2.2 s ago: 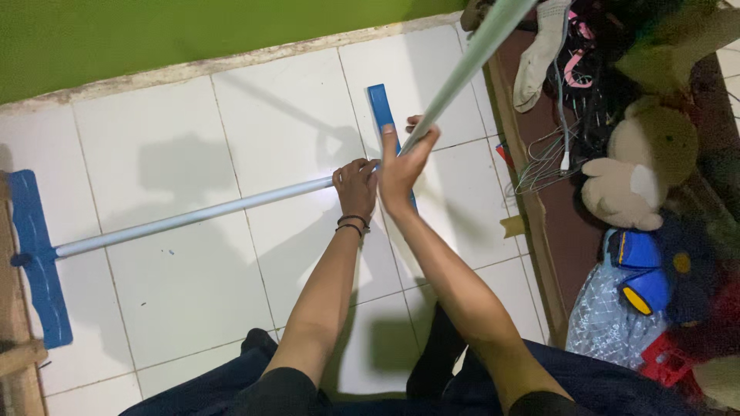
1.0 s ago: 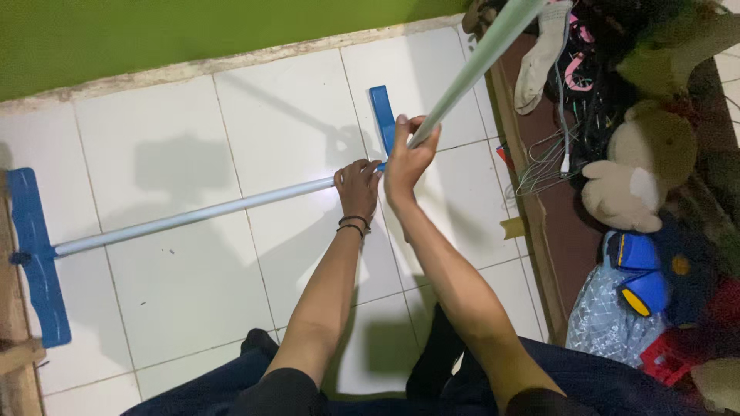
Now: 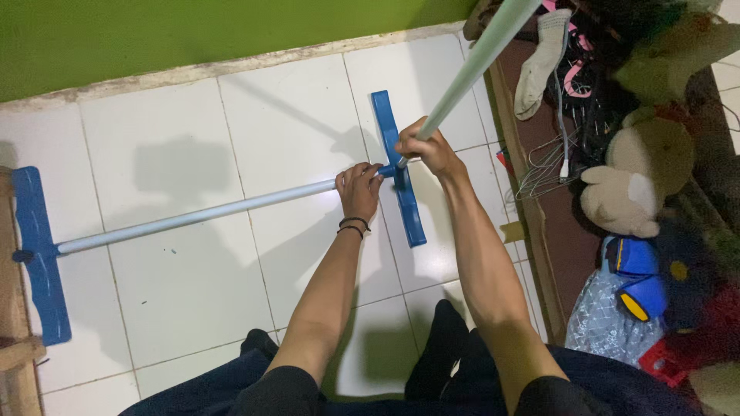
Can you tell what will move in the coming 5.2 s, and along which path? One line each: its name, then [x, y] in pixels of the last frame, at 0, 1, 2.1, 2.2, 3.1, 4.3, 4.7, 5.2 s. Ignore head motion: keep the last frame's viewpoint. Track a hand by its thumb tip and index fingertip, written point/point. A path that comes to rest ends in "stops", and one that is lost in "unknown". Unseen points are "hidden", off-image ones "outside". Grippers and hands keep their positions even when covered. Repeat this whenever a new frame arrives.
pale blue-grey rack pole: [462, 81] [477, 80] [487, 82] [478, 82] [469, 81] [467, 82] [461, 79] [461, 79]
right hand: [402, 148]/[423, 154] [400, 130]/[419, 150] [421, 112]/[415, 145] [408, 119]/[411, 148] [395, 129]/[414, 129] [405, 114]/[404, 146] [394, 133]/[413, 148] [391, 118]/[405, 128]

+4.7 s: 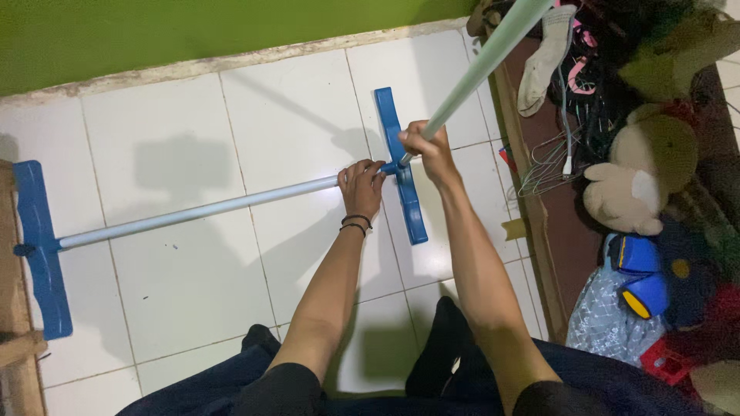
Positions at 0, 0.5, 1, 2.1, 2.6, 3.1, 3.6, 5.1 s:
pale blue-grey rack pole: [469, 81] [469, 80] [474, 84] [474, 89] [466, 91] [477, 89] [469, 94] [496, 82]
right hand: [402, 135]/[421, 149] [399, 120]/[413, 130] [406, 139]/[431, 148] [403, 153]/[423, 161] [392, 131]/[416, 125] [405, 142]/[429, 151] [401, 124]/[410, 129] [410, 123]/[418, 151]

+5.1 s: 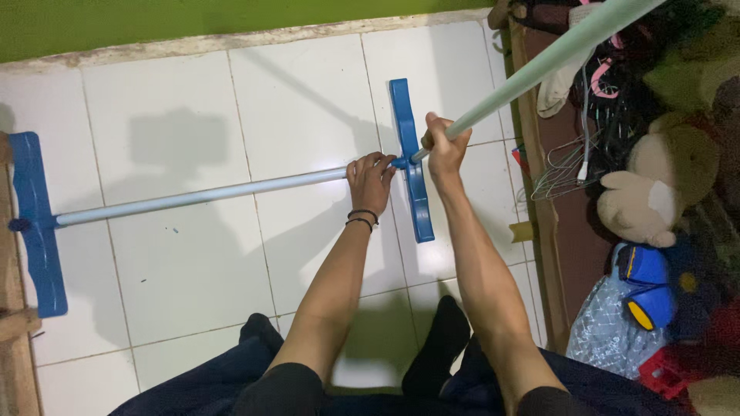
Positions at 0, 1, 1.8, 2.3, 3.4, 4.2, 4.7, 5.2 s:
pale blue-grey rack pole: [526, 77] [530, 66] [513, 64] [523, 66] [519, 63] [515, 61] [547, 57] [520, 57]
right hand: [431, 114]/[436, 145] [421, 118]/[428, 144] [424, 122]/[426, 127] [426, 136]/[445, 145] [421, 119]/[438, 142] [432, 110]/[429, 120] [438, 99]/[435, 133] [432, 110]/[437, 124]

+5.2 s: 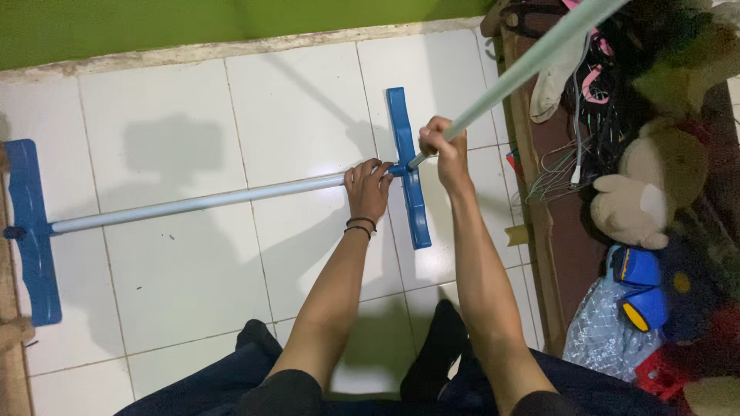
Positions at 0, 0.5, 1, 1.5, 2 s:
pale blue-grey rack pole: [509, 82] [486, 86] [501, 82] [468, 82] [429, 92]
left hand: [390, 176]/[391, 165] [390, 176]/[389, 165] [389, 176]/[390, 164] [389, 174]/[389, 162] [382, 170]/[377, 149]
right hand: [425, 132]/[431, 146] [422, 122]/[426, 139] [424, 125]/[433, 149] [435, 96]/[453, 119] [406, 96]/[412, 123]

